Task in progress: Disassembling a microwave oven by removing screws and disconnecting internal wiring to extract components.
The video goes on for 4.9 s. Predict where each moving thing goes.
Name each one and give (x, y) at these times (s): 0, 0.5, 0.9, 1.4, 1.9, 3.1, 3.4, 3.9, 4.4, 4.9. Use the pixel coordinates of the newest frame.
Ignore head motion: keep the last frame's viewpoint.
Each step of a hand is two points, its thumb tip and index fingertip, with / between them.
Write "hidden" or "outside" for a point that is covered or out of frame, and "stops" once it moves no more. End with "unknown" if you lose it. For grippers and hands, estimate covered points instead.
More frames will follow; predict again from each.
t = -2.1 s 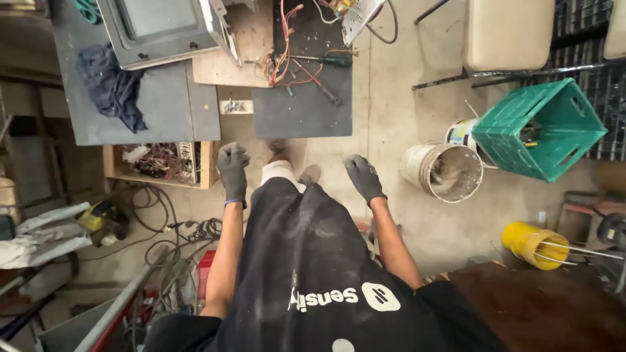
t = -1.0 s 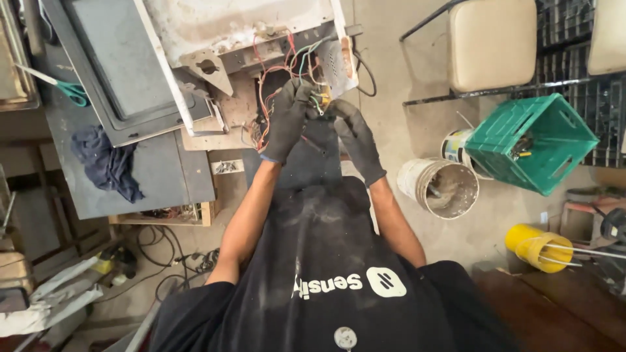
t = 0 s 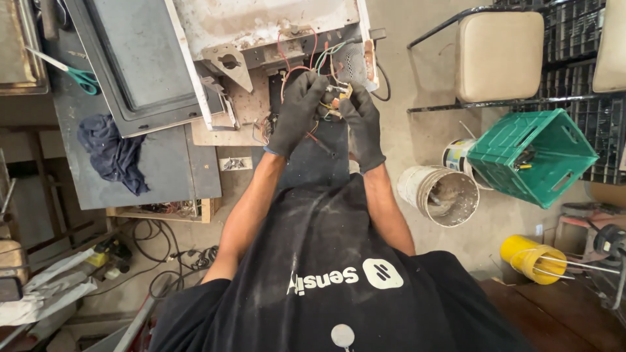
small circuit board with wires: (338, 96) (342, 97) (341, 100) (309, 86) (302, 81) (315, 93) (314, 94) (317, 95) (315, 90) (315, 90)
green-handled screwdriver: (324, 117) (324, 117) (324, 117) (324, 117) (318, 120) (374, 120) (376, 117) (378, 110) (373, 100) (373, 94)
left hand: (324, 78)/(324, 87) (333, 103)/(329, 95) (303, 90)/(308, 85) (307, 76)/(310, 78) (310, 78)/(305, 57) (319, 70)/(304, 100) (320, 72)/(300, 97) (323, 74)/(304, 99) (319, 74)/(320, 89) (320, 67)/(303, 94)
right hand: (336, 96)/(341, 75) (334, 101)/(350, 81) (338, 104)/(357, 82) (349, 127)/(348, 119) (324, 124)/(325, 113) (389, 132)/(382, 122) (392, 125)/(387, 115) (392, 118)/(386, 106) (390, 107)/(379, 93) (386, 101)/(377, 93)

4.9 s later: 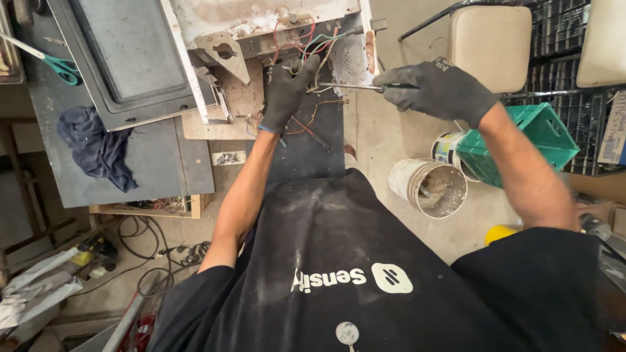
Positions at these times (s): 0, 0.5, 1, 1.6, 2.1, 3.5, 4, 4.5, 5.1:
small circuit board with wires: (310, 82) (308, 81) (308, 80) (311, 83) (312, 83) (317, 91) stops
green-handled screwdriver: (372, 88) (369, 85) (369, 82) (372, 88) (374, 90) (325, 128) (311, 122) stops
left hand: (317, 58)/(299, 87) (314, 54)/(302, 84) (315, 56)/(298, 82) (291, 88)/(319, 59) (315, 60)/(307, 78) (322, 65)/(320, 85) (335, 76)/(331, 82) (332, 67)/(327, 73) (322, 67)/(314, 72)
right hand: (385, 95)/(375, 86) (387, 95)/(376, 82) (385, 91)/(377, 82) (387, 94)/(379, 89) (387, 97)/(377, 86) (325, 132)/(330, 127) (316, 97)/(325, 79) (307, 96)/(324, 78) (313, 95)/(316, 89)

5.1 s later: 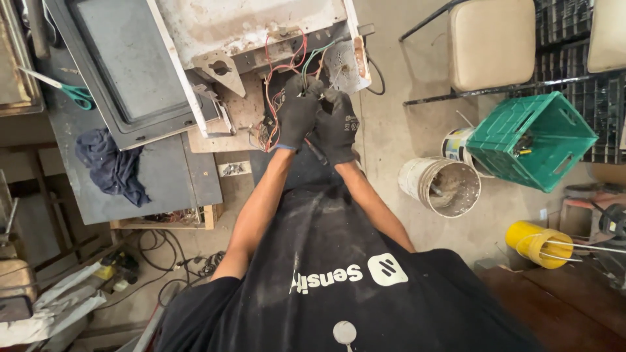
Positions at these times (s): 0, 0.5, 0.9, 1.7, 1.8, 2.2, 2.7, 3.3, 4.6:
left hand: (318, 75)/(312, 81) (319, 83)/(314, 85) (320, 86)/(318, 86) (309, 90)/(309, 96) (310, 89)/(309, 93) (315, 89)/(315, 93) (311, 71)/(317, 75) (328, 110)/(305, 87) (332, 81)/(292, 75)
right hand: (311, 103)/(314, 97) (310, 110)/(325, 90) (311, 110)/(328, 91) (310, 109)/(327, 93) (309, 108)/(328, 93) (309, 108)/(327, 94) (315, 98)/(331, 84) (327, 102)/(328, 90) (334, 80)/(322, 83)

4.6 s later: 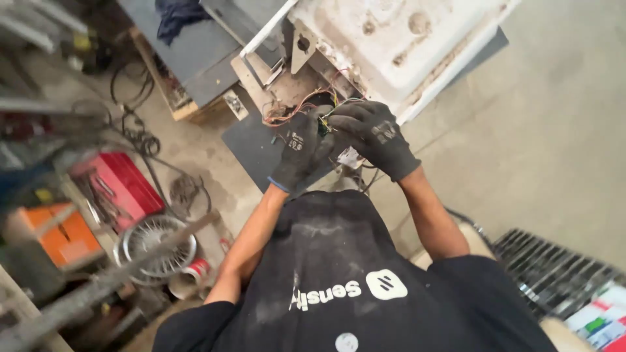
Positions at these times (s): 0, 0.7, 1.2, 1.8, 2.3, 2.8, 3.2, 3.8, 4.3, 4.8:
small circuit board with wires: (324, 125) (346, 138) (343, 138) (329, 146) (325, 149) (328, 149) (326, 145) (313, 138) (313, 143) (305, 136)
left hand: (342, 139)/(329, 104) (365, 144)/(341, 124) (364, 144)/(341, 121) (349, 159)/(321, 133) (353, 155)/(324, 138) (347, 142)/(322, 133) (357, 160)/(310, 124) (309, 143)/(314, 138) (306, 142)/(319, 153) (303, 143)/(301, 131)
right hand: (335, 131)/(328, 122) (357, 138)/(357, 132) (353, 130)/(352, 125) (356, 128)/(344, 119) (333, 143)/(327, 135) (338, 139)/(336, 132) (334, 139)/(331, 133) (350, 113)/(343, 110) (347, 135)/(338, 129) (312, 154)/(313, 144)

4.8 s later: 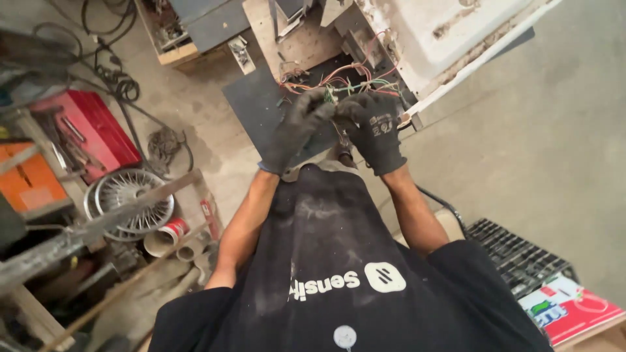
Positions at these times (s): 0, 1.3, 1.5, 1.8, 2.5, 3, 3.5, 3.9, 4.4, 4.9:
small circuit board with wires: (332, 100) (335, 116) (329, 109) (326, 101) (331, 121) (320, 116) (316, 106) (321, 110) (323, 96) (313, 67)
left hand: (331, 107)/(328, 93) (344, 132)/(345, 125) (335, 147)/(336, 117) (317, 113)/(329, 113) (338, 102)/(332, 102) (321, 108)/(335, 89) (320, 94)/(339, 85) (356, 78)/(344, 81) (400, 72)/(378, 70) (321, 143)/(341, 127)
right hand: (334, 120)/(337, 110) (352, 137)/(350, 128) (349, 133)/(362, 110) (329, 117)/(346, 105) (336, 133)/(344, 128) (339, 120)/(342, 116) (334, 111)/(334, 113) (338, 112)/(336, 112) (335, 101)/(334, 100) (333, 93)/(336, 88)

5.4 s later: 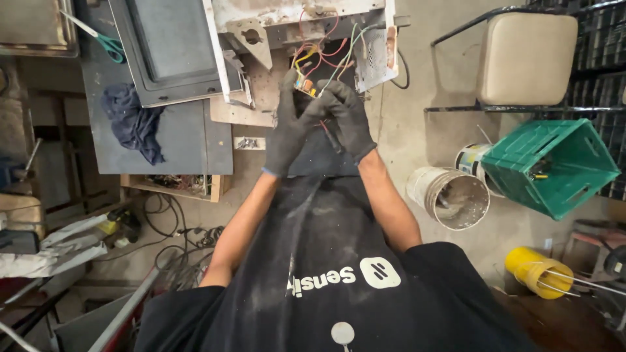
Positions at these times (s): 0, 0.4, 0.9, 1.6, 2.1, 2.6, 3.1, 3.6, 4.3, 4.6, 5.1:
small circuit board with wires: (306, 87) (307, 88) (317, 88) (309, 87) (307, 72) (296, 71) (306, 74) stops
green-handled screwdriver: (336, 120) (336, 120) (336, 120) (336, 120) (332, 115) (350, 122) (339, 129) (330, 127) (333, 119) (336, 117) (337, 115)
left hand: (324, 99)/(290, 70) (318, 90)/(304, 74) (309, 74)/(321, 96) (303, 62)/(319, 82) (296, 40)/(313, 51) (295, 48)/(307, 64) (298, 49)/(323, 54) (304, 53)/(318, 55) (293, 56)/(322, 65) stops
right hand: (325, 92)/(322, 85) (340, 93)/(339, 85) (333, 102)/(330, 89) (353, 94)/(350, 89) (331, 132)/(335, 125) (358, 139)/(355, 135) (345, 152)/(345, 130) (333, 143)/(334, 122) (332, 133)/(331, 119) (341, 131)/(337, 113) (349, 133)/(341, 119)

